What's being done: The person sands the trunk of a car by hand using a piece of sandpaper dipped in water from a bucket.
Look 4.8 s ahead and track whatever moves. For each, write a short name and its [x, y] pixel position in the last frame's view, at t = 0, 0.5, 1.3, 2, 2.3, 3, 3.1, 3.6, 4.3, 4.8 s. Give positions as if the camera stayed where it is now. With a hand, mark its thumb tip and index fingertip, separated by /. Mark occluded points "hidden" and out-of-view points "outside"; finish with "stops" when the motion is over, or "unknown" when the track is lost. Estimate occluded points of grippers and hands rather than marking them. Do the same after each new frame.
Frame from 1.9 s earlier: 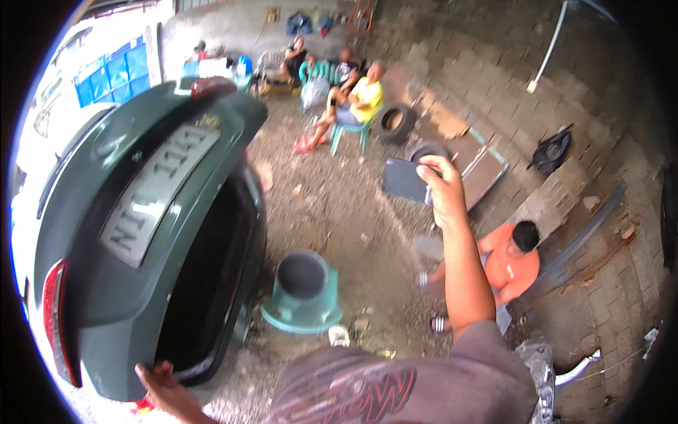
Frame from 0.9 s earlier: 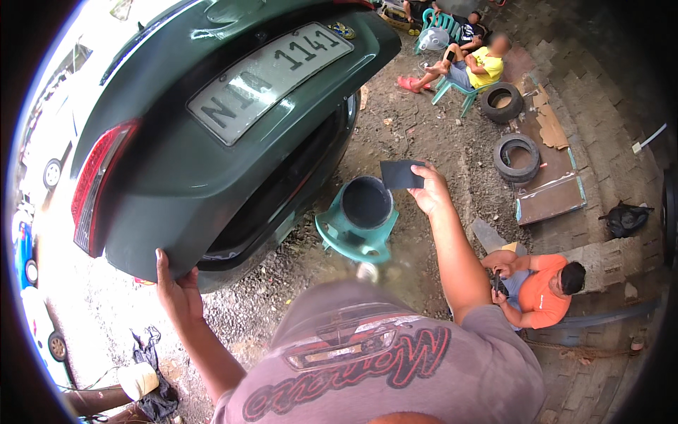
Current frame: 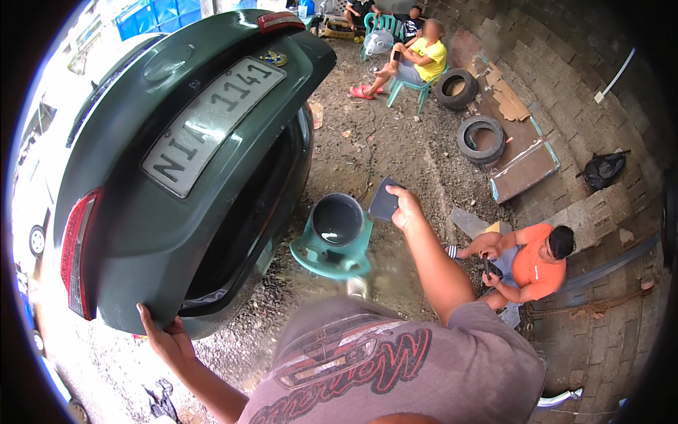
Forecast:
dark gray sandpaper sheet: [385, 200] [377, 210] [375, 211] [372, 210] [372, 215] [376, 212] [376, 212] [372, 220] [367, 235] [338, 249]
dark green car trunk lid: [191, 143] [191, 141] [186, 137] [189, 137] [186, 141] [187, 145] [187, 144] [183, 143] [174, 152] [153, 146]
left hand: [139, 306]/[146, 300] [138, 305]/[146, 300] [139, 305]/[148, 298] [137, 307]/[147, 302] [138, 308]/[147, 304] [132, 309]/[138, 302] [132, 310]/[138, 303] [130, 313]/[135, 307] [123, 315]/[118, 323] [112, 308]/[105, 318]
right hand: [385, 187]/[383, 185] [377, 195]/[373, 197] [373, 201]/[369, 205] [368, 205]/[367, 199] [367, 208]/[364, 206] [383, 198]/[373, 199] [383, 197]/[373, 198] [375, 205]/[368, 207] [361, 222]/[360, 225] [336, 237]/[334, 239]

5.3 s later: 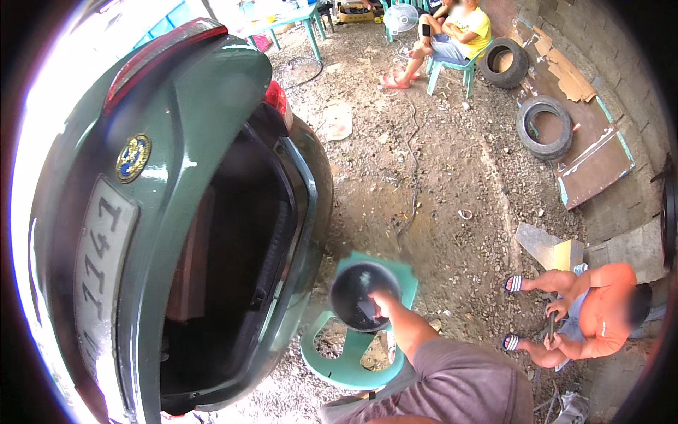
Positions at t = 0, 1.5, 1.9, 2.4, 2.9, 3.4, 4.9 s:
dark gray sandpaper sheet: [370, 307] [268, 139] [278, 128] [264, 148] [264, 143] [264, 112] [459, 326]
dark green car trunk lid: [119, 244] [161, 267] [155, 267] [154, 266] [152, 270] [151, 266] [145, 260]
right hand: [367, 294]/[365, 296] [258, 145]/[252, 118] [264, 140]/[262, 110] [242, 172]/[229, 144] [247, 159]/[235, 133] [242, 128]/[240, 105] [455, 310]/[453, 313]

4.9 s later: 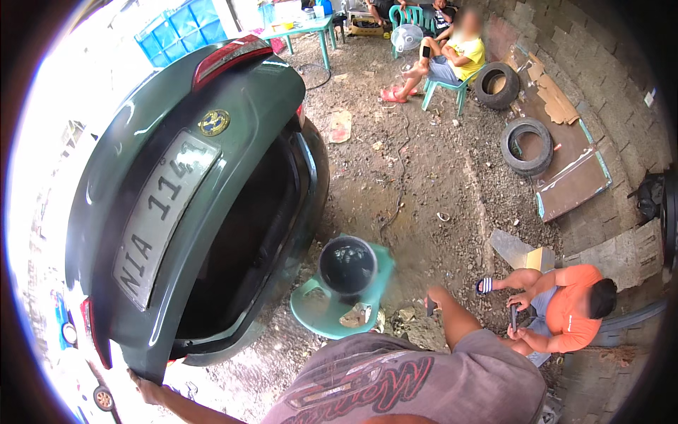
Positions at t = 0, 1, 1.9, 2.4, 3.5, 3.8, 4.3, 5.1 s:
dark gray sandpaper sheet: [429, 305] [436, 296] [420, 298] [399, 284] [426, 349] [428, 322] [423, 347] [427, 325]
dark green car trunk lid: [161, 212] [204, 233] [221, 245] [223, 250] [235, 204] [235, 204] [234, 208] [232, 241]
left hand: [130, 365]/[136, 371] [162, 370]/[171, 369] [179, 366]/[192, 365] [194, 375]/[204, 370] [344, 227]/[344, 235] [306, 129]/[297, 120] [321, 168]/[315, 141] [286, 245]/[290, 224]
right hand: [426, 290]/[424, 293] [427, 281]/[426, 284] [415, 285]/[413, 284] [393, 266]/[391, 271] [431, 334]/[428, 336] [431, 308]/[428, 309] [428, 332]/[424, 333] [427, 308]/[425, 310]

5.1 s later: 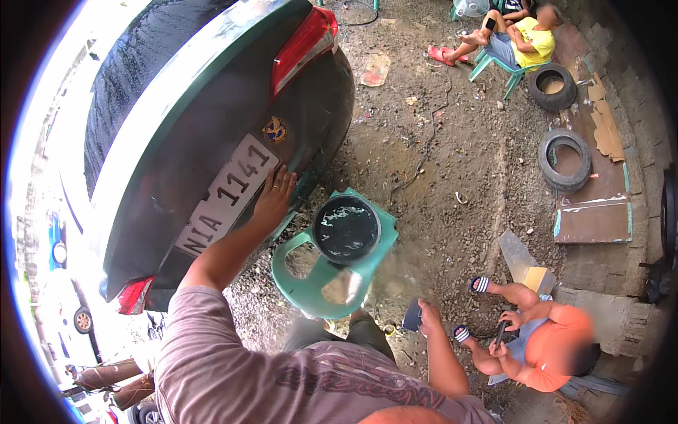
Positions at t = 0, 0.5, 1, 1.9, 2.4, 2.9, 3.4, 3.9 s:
dark gray sandpaper sheet: [413, 316] [399, 274] [386, 262] [418, 147] outside outside outside outside
dark green car trunk lid: [220, 185] [176, 173] [131, 146] [130, 133] [139, 136] [144, 140] [147, 139] [149, 141]
left hand: [282, 198]/[292, 174] [212, 251]/[211, 213] [133, 293]/[114, 270] [110, 286]/[90, 279] [116, 290]/[92, 283] [116, 293]/[91, 284] [114, 292]/[91, 286] [118, 297]/[97, 288]
right hand: [419, 299]/[415, 299] [401, 257]/[397, 258] [387, 242]/[383, 243] [419, 134]/[416, 127] outside outside outside outside

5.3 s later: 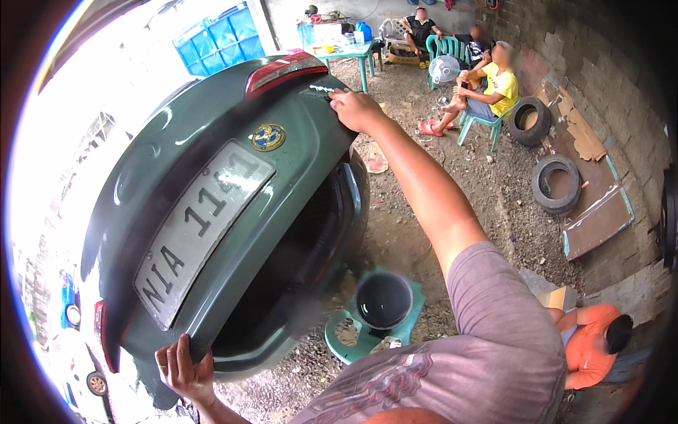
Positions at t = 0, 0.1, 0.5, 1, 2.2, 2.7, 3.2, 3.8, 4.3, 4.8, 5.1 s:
dark gray sandpaper sheet: [342, 102] [332, 111] [362, 139] [283, 224] [233, 333] [199, 366] [310, 223] [357, 131] [335, 174] [352, 119] [351, 144]
dark green car trunk lid: [199, 220] [197, 225] [194, 233] [176, 276] [165, 333] [175, 312] [186, 273] [198, 245] [205, 240] stops
left hand: [202, 345]/[182, 337] [200, 348]/[180, 340] [202, 348]/[182, 339] [206, 359]/[187, 339] [175, 386]/[149, 373] [173, 387]/[149, 374] [176, 388]/[153, 373] [172, 390]/[149, 376] [167, 389]/[150, 375] [166, 393]/[149, 378] [171, 388]/[149, 372]
right hand: [330, 105]/[327, 98] [320, 118]/[317, 107] [367, 127]/[352, 119] [280, 240]/[268, 216] [232, 348]/[215, 326] [212, 394]/[190, 380] [302, 238]/[294, 213] [346, 133]/[347, 120] [321, 182]/[324, 161] [344, 117]/[348, 110] [339, 146]/[343, 133]

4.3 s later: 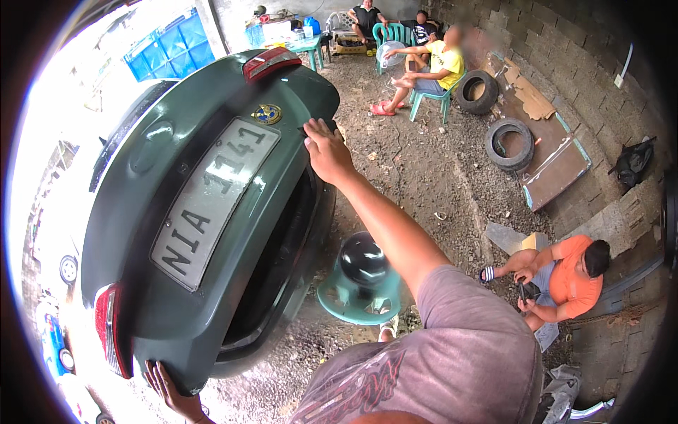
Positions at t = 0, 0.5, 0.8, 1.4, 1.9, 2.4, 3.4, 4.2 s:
dark gray sandpaper sheet: [319, 131] [326, 92] [329, 109] [214, 355] [215, 351] [210, 361] [196, 371] [180, 388]
dark green car trunk lid: [201, 207] [201, 210] [204, 209] [173, 306] [172, 319] [172, 325] [160, 350] [172, 283]
left hand: [175, 376]/[155, 362] [175, 380]/[155, 365] [180, 373]/[155, 358] [187, 371]/[166, 354] [188, 371]/[166, 353] [186, 373]/[166, 355] [177, 400]/[174, 370] [190, 394]/[175, 377]
right hand: [308, 138]/[308, 123] [320, 89]/[321, 85] [319, 110]/[321, 100] [223, 386]/[204, 372] [222, 375]/[201, 360] [227, 394]/[203, 381] [225, 397]/[197, 381] [189, 391]/[188, 381]

